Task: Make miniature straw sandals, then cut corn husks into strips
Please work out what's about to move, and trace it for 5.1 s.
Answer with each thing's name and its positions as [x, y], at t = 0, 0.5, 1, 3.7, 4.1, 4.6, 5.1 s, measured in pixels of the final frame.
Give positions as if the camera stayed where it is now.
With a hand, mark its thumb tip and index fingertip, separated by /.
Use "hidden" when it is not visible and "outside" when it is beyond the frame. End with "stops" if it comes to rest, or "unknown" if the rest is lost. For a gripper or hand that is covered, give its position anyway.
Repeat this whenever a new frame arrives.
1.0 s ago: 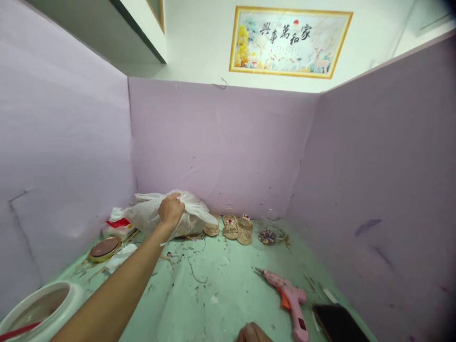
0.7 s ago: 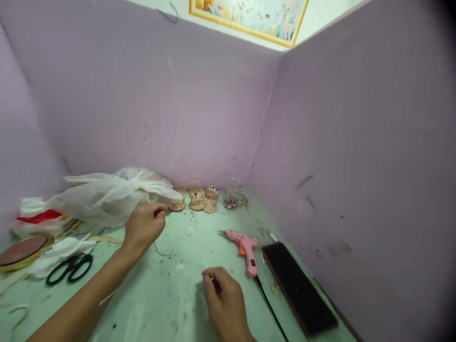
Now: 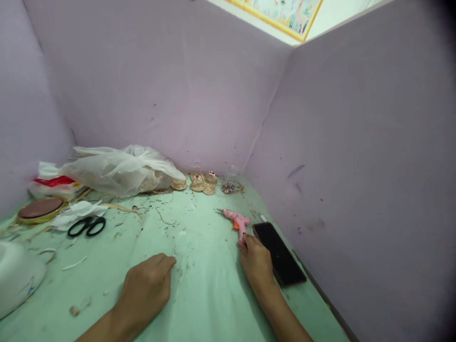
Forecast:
white plastic bag: [125, 171] [125, 171] [125, 171] [124, 175] [134, 174] stops
pink glue gun: [239, 221] [241, 203] [251, 200] [243, 197] stops
narrow corn husk strip: [120, 207] [120, 207] [120, 207] [120, 207] [114, 207] [140, 206] [193, 173]
right hand: [244, 243]/[241, 240] [249, 215]/[250, 214] [255, 205]/[259, 202] [147, 169]/[135, 164] [133, 202]/[138, 201] [153, 209]/[154, 213] [190, 180]/[197, 185]

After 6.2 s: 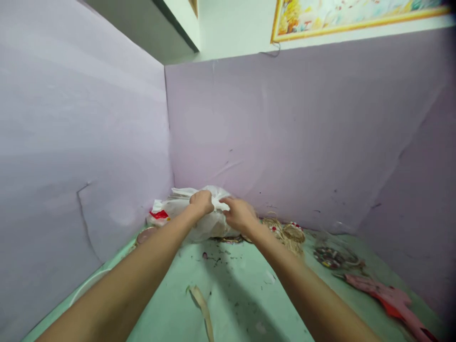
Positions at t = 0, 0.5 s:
right hand: [227, 214]/[220, 207] [227, 197]/[229, 193]

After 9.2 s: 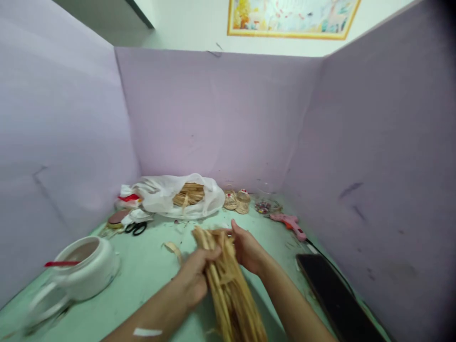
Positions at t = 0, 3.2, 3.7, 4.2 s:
white plastic bag: [182, 197] [176, 195] [180, 189] [176, 189]
bundle of dried corn husks: [229, 290] [222, 263] stops
right hand: [228, 219]/[215, 239] [198, 179]/[199, 180] [203, 184]/[203, 181] [188, 200]/[186, 178]

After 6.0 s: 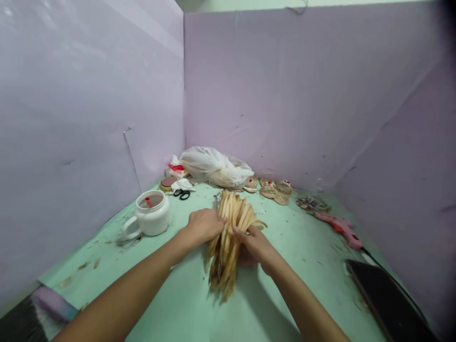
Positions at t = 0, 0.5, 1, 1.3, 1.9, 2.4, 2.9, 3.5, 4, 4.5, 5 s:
black-handled scissors: [182, 193] [193, 183] [207, 169] [282, 227] [278, 242] [277, 242] [271, 248] [260, 252] [225, 212] [234, 239] [245, 257]
bundle of dried corn husks: [228, 239] [233, 238] [233, 238] [233, 238] [233, 238] [233, 238] [233, 238] [233, 238] [233, 238] [226, 213] [205, 213]
white ceramic mug: [152, 214] [152, 214] [152, 214] [152, 214] [152, 214] [145, 206] stops
left hand: [224, 218]/[218, 223] [201, 189]/[196, 186] [211, 170]/[209, 170] [263, 220]/[264, 229] [186, 235]/[193, 228] [179, 213]/[181, 208] [236, 226]/[233, 224] [263, 249]/[264, 248] [222, 203]/[237, 215] [236, 227]/[241, 234] [257, 257]/[253, 260]
right hand: [237, 228]/[236, 234] [280, 225]/[276, 225] [287, 222]/[282, 224] [287, 221]/[273, 216] [277, 228]/[279, 241] [272, 227]/[273, 242] [272, 233]/[262, 238] [267, 238]/[253, 250] [289, 226]/[275, 228] [298, 230]/[298, 228] [282, 234]/[285, 232]

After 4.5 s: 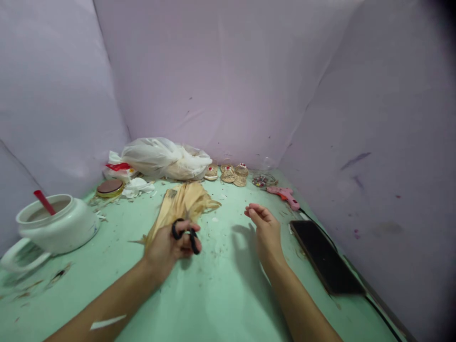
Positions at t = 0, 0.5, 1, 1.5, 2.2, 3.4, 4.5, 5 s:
black-handled scissors: [188, 236] [200, 253] [214, 272] [187, 249] [195, 242] [193, 240] [196, 244] [204, 253]
bundle of dried corn husks: [180, 209] [156, 214] stops
single dried corn husk: hidden hidden [190, 221] [263, 231] [230, 278] [230, 285] [236, 272] [235, 284]
left hand: [190, 222]/[196, 228] [211, 249]/[211, 251] [220, 297]/[225, 275] [195, 253]/[200, 239] [206, 252]/[201, 236] [204, 249]/[198, 234] [202, 257]/[203, 247] [198, 266]/[204, 264]
right hand: [250, 208]/[251, 207] [237, 216]/[240, 213] [197, 211]/[199, 218] [252, 200]/[250, 204] [206, 242]/[210, 249] [204, 247]/[202, 254] [229, 225]/[226, 231] [218, 240]/[217, 248]

